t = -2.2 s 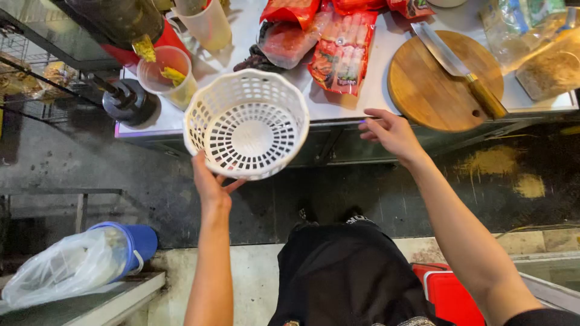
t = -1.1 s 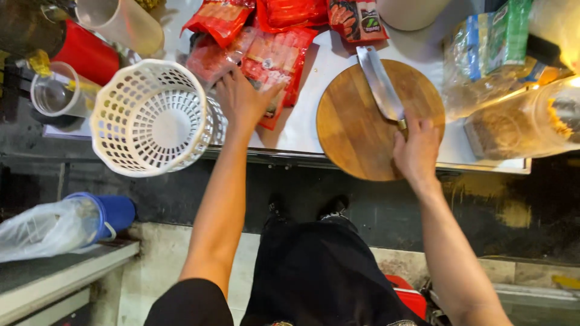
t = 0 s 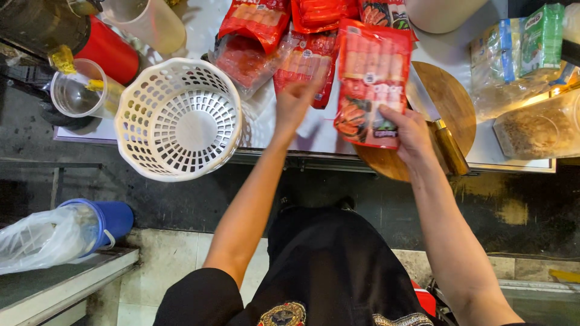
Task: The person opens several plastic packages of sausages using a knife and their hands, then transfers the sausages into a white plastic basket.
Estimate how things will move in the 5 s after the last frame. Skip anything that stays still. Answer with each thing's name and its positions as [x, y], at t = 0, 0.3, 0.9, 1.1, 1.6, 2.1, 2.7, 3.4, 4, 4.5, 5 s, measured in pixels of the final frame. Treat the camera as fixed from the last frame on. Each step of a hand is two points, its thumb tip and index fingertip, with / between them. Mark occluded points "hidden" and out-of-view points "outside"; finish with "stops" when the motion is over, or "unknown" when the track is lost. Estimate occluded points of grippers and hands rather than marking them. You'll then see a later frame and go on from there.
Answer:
knife with wooden handle: [433, 116] [433, 116] [433, 116] [433, 116] [433, 116] [433, 116] [431, 103] [439, 100] [419, 87] [440, 128] [462, 87]
red sausage package: [372, 83] [370, 91] [372, 90] [370, 90] [367, 88] [312, 81] [344, 78] [396, 93] [396, 92] [403, 92] [412, 95]
red sausage package: [304, 63] [307, 60] [305, 61] [300, 80] [301, 92] [309, 83] stops
left hand: [316, 83]/[314, 88] [309, 68]/[273, 64] [305, 79]/[301, 71] [297, 95]/[295, 89] [299, 102]/[295, 105] [297, 90]/[279, 85] [335, 75]/[332, 71] [390, 84]/[363, 61] [395, 116]/[375, 53] [400, 115]/[379, 52] [380, 134]/[405, 77]
right hand: [383, 108]/[377, 107] [380, 114]/[376, 109] [375, 114]/[370, 110] [376, 114]/[371, 111] [378, 109]/[373, 106] [342, 101]/[340, 99] [428, 146]/[441, 133] [442, 145]/[454, 112] [431, 129]/[439, 92] [460, 169]/[463, 132] [462, 129]/[468, 106]

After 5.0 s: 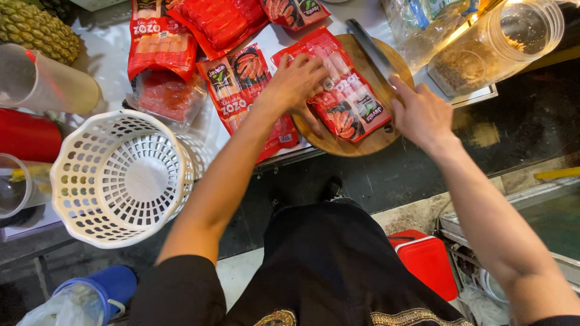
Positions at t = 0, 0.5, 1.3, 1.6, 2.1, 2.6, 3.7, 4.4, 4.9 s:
red sausage package: [335, 86] [324, 83] [330, 83] [328, 81] [304, 84] [258, 92] [221, 89] [213, 81] [233, 92]
block of pink sausages: hidden hidden hidden hidden hidden [251, 78] [216, 68] [204, 64] [227, 73]
left hand: [322, 131]/[326, 68] [305, 83]/[313, 72] [302, 108]/[325, 70] [304, 105]/[319, 82] [285, 98]/[294, 85] [237, 115]/[244, 98] [242, 117]/[242, 104] [235, 113]/[230, 102] [243, 120]/[235, 105]
right hand: [394, 103]/[392, 78] [350, 96]/[355, 71] [350, 97]/[356, 72] [348, 97]/[355, 71] [307, 79]/[316, 58] [264, 65]/[268, 64] [250, 51]/[248, 64] [239, 71]/[249, 23] [234, 33]/[237, 33]

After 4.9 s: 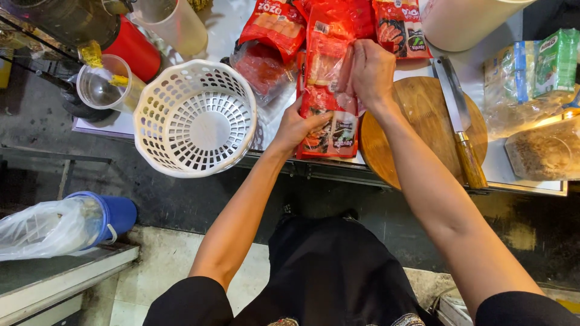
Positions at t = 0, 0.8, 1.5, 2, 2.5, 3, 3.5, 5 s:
red sausage package: [330, 89] [340, 87] [342, 85] [341, 88] [349, 82] [374, 67] [361, 86] [346, 105]
block of pink sausages: [333, 71] [353, 69] [363, 73] [357, 75] [359, 71] [377, 80] [368, 91] [353, 108]
left hand: [328, 116]/[324, 100] [335, 109]/[330, 91] [337, 99]/[331, 87] [328, 8]/[320, 26] outside/[313, 23] [356, 91]/[345, 80] [343, 100]/[331, 98] [334, 83]/[334, 81]
right hand: [358, 40]/[357, 41] [381, 36]/[380, 36] [363, 61]/[365, 56] [350, 70]/[358, 62] [355, 65]/[366, 57] [396, 68]/[394, 71] [413, 104]/[418, 99] [392, 80]/[393, 80]

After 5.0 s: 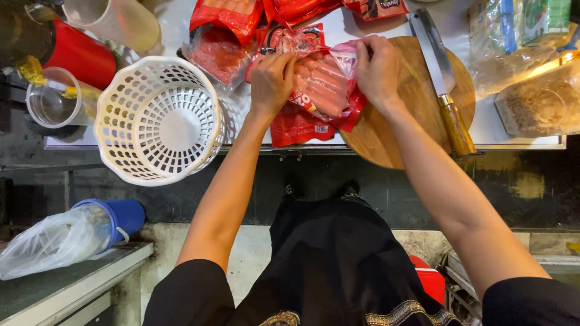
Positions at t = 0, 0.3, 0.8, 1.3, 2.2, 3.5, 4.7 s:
red sausage package: [313, 81] [320, 79] [327, 76] [309, 66] [283, 43] [295, 36] [295, 36]
red sausage package: [299, 122] [299, 122] [299, 122] [299, 122] [299, 122] [299, 122] [309, 73]
block of pink sausages: [320, 83] [331, 86] [337, 87] [331, 85] [325, 100] [173, 130] [178, 121]
left hand: [293, 59]/[293, 56] [316, 58]/[322, 33] [341, 43]/[346, 34] [334, 19]/[304, 41] outside/[235, 6] [268, 129]/[265, 125] [303, 72]/[296, 71]
right hand: [358, 44]/[360, 44] [347, 69]/[360, 53] [371, 56]/[361, 55] [357, 36]/[351, 35] [323, 102]/[345, 84] [177, 122]/[180, 99] [400, 96]/[412, 73]

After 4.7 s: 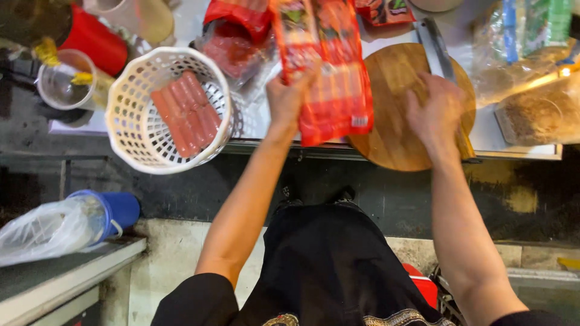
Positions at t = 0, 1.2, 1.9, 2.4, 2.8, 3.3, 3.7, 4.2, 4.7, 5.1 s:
knife with wooden handle: [442, 77] [425, 123] [449, 81] [436, 83] stops
red sausage package: [322, 68] [377, 79] [382, 76] [370, 68] [367, 64] [349, 69] [349, 70] [321, 77] [322, 80] [312, 78]
handful of pink sausages: hidden hidden hidden hidden [367, 80] [354, 90] [347, 87] [323, 94] [314, 95] [304, 86]
handful of pink sausages: hidden hidden hidden hidden [369, 60] [352, 63] [344, 55] [314, 61] [311, 68] [293, 60]
left hand: [316, 66]/[309, 66] [384, 129]/[375, 60] [368, 127]/[402, 97] [362, 123]/[390, 96] [353, 83]/[345, 84] [342, 62]/[333, 72] [313, 71]/[309, 78] [296, 83]/[303, 87] [286, 85]/[303, 89] [274, 79]/[293, 73]
right hand: [409, 95]/[421, 73] [446, 169]/[449, 134] [451, 123]/[458, 94] [401, 89]/[397, 63] [394, 60]/[395, 53] [366, 54]/[372, 56] [374, 49]/[378, 57] [342, 61]/[351, 49] [320, 95]/[344, 84] [292, 102]/[304, 77]

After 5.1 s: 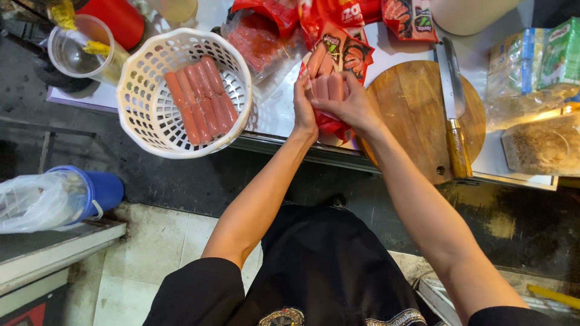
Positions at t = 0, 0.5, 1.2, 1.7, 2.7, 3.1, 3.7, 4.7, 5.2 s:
red sausage package: [337, 81] [320, 82] [349, 73] [340, 96] [335, 96] [329, 94] [332, 85] [347, 87] [346, 24]
handful of pink sausages: [330, 89] [317, 85] [241, 92] [196, 79] stops
handful of pink sausages: [322, 62] [306, 59] [335, 72] [332, 73] [326, 74] [330, 85] [234, 91] [183, 106] [183, 106]
left hand: [300, 77]/[319, 74] [283, 69]/[300, 60] [296, 88]/[302, 85] [322, 69]/[331, 90] [318, 78]/[324, 85] [304, 69]/[321, 75] [291, 82]/[304, 75] [302, 78]/[312, 75] [328, 3]/[325, 7]
right hand: [315, 102]/[331, 79] [308, 93]/[309, 83] [217, 83]/[225, 86] [350, 88]/[348, 88] [308, 73]/[320, 78] [327, 77]/[340, 88] [226, 77]/[228, 86] [251, 71]/[255, 55] [424, 37]/[409, 32]

